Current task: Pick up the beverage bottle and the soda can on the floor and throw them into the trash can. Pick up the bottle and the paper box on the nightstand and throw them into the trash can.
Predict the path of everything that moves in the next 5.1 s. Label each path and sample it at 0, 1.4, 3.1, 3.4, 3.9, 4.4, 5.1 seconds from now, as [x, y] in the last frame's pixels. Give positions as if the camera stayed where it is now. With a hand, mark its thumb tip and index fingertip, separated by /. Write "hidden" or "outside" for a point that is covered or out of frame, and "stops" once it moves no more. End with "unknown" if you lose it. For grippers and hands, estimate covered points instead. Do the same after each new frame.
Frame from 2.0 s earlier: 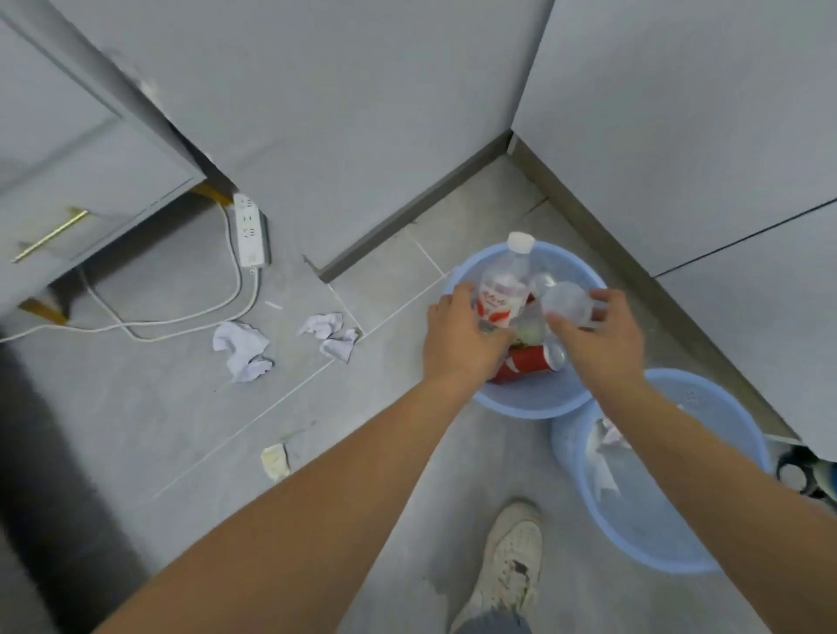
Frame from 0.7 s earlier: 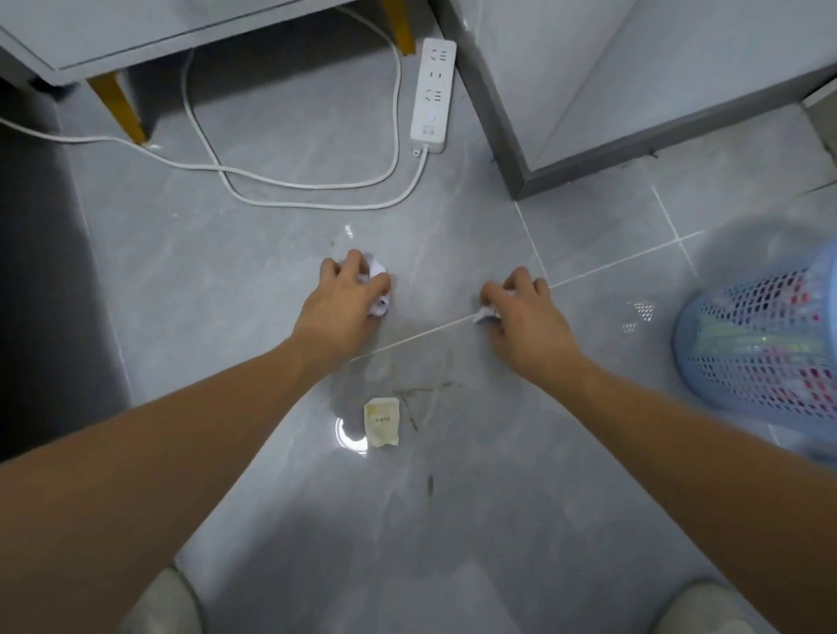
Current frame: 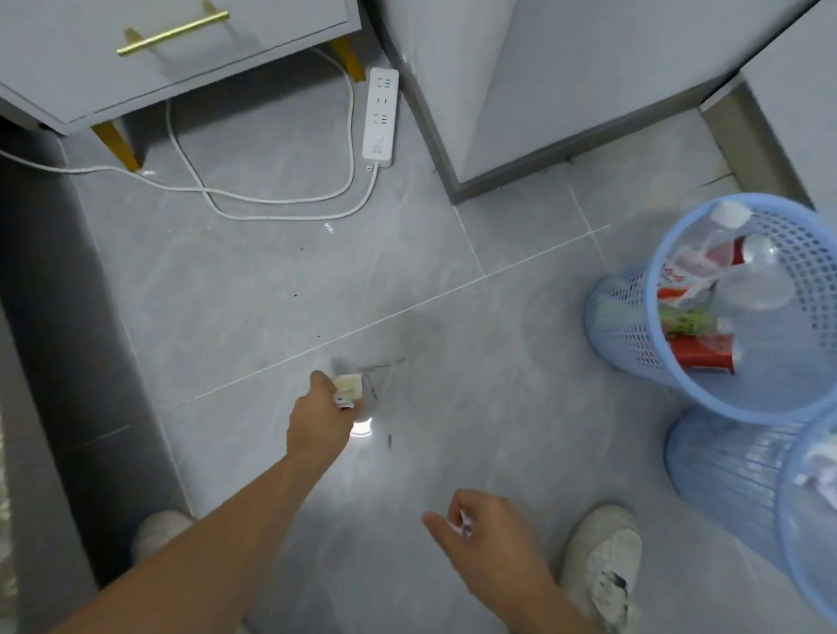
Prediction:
larger crumpled white paper: [343, 400] outside hidden hidden hidden hidden hidden
smaller crumpled white paper: [466, 524] outside hidden hidden hidden hidden hidden
yellowish paper scrap: [348, 386] outside hidden hidden hidden hidden hidden
left hand: [361, 401]/[334, 400] outside unknown
right hand: [428, 515]/[461, 530] outside unknown

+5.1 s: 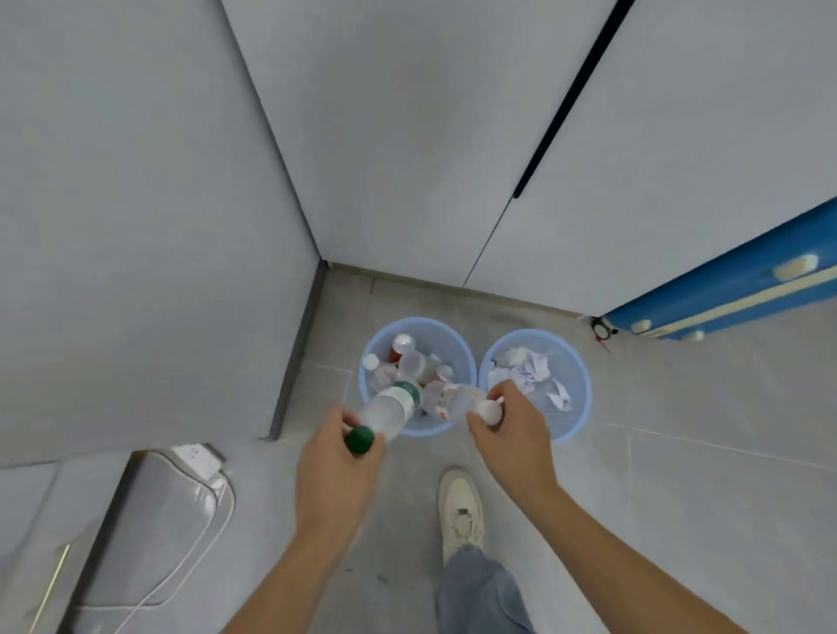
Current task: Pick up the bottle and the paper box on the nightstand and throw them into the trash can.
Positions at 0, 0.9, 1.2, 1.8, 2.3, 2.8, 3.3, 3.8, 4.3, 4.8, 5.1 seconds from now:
water bottle with green cap: [386, 414] [393, 391] [383, 389] stops
clear bottle with white cap and orange-red label: [460, 403] [455, 381] [459, 370] stops
crumpled pale lilac paper: outside outside outside outside outside outside [450, 449] [544, 371] hidden hidden hidden
crumpled paper with black writing: outside outside outside outside outside outside [570, 476] [580, 378] hidden hidden hidden
left hand: [382, 442]/[360, 440] [391, 391]/[352, 380] [280, 487]/[258, 488] outside outside outside [466, 476]/[475, 447] [558, 387]/[537, 354] [430, 439]/[411, 415] unknown
right hand: [473, 418]/[489, 413] [450, 391]/[472, 366] [356, 491]/[354, 467] outside outside outside/[88, 628] [554, 484]/[565, 467] [582, 398]/[591, 374] [472, 426]/[469, 416] outside outside

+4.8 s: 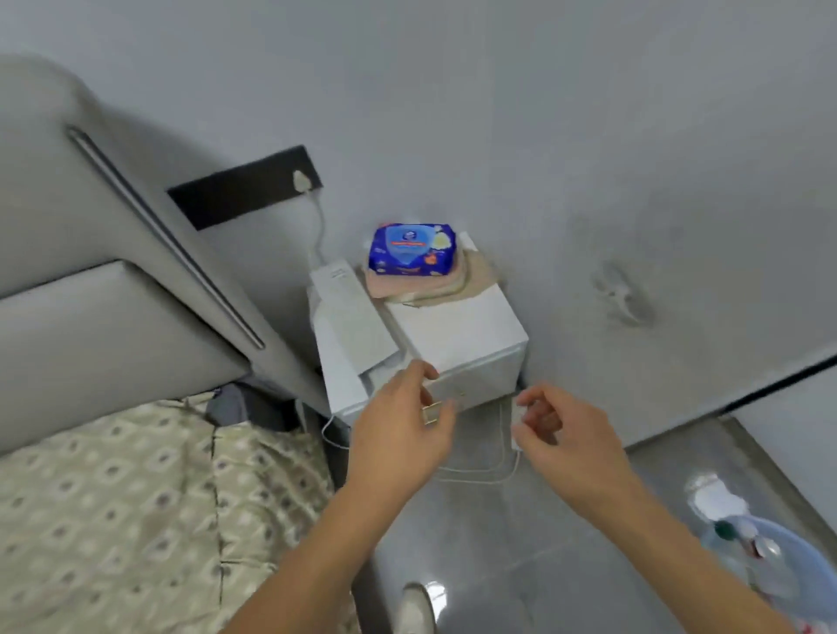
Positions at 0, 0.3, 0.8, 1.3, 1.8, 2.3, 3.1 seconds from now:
long white paper box with barcode: [353, 318] [353, 318] [340, 316] [289, 383] [370, 463] outside outside
slim white paper box: [336, 366] [336, 366] [336, 366] [355, 322] [475, 450] outside outside
left hand: [451, 399]/[440, 379] [331, 343]/[306, 333] [375, 330]/[325, 303] [316, 394]/[273, 364] [398, 520]/[353, 464] outside/[734, 633] outside
right hand: [515, 430]/[518, 416] [372, 358]/[380, 333] [389, 349]/[381, 343] [350, 376]/[371, 332] [472, 527]/[497, 466] outside outside

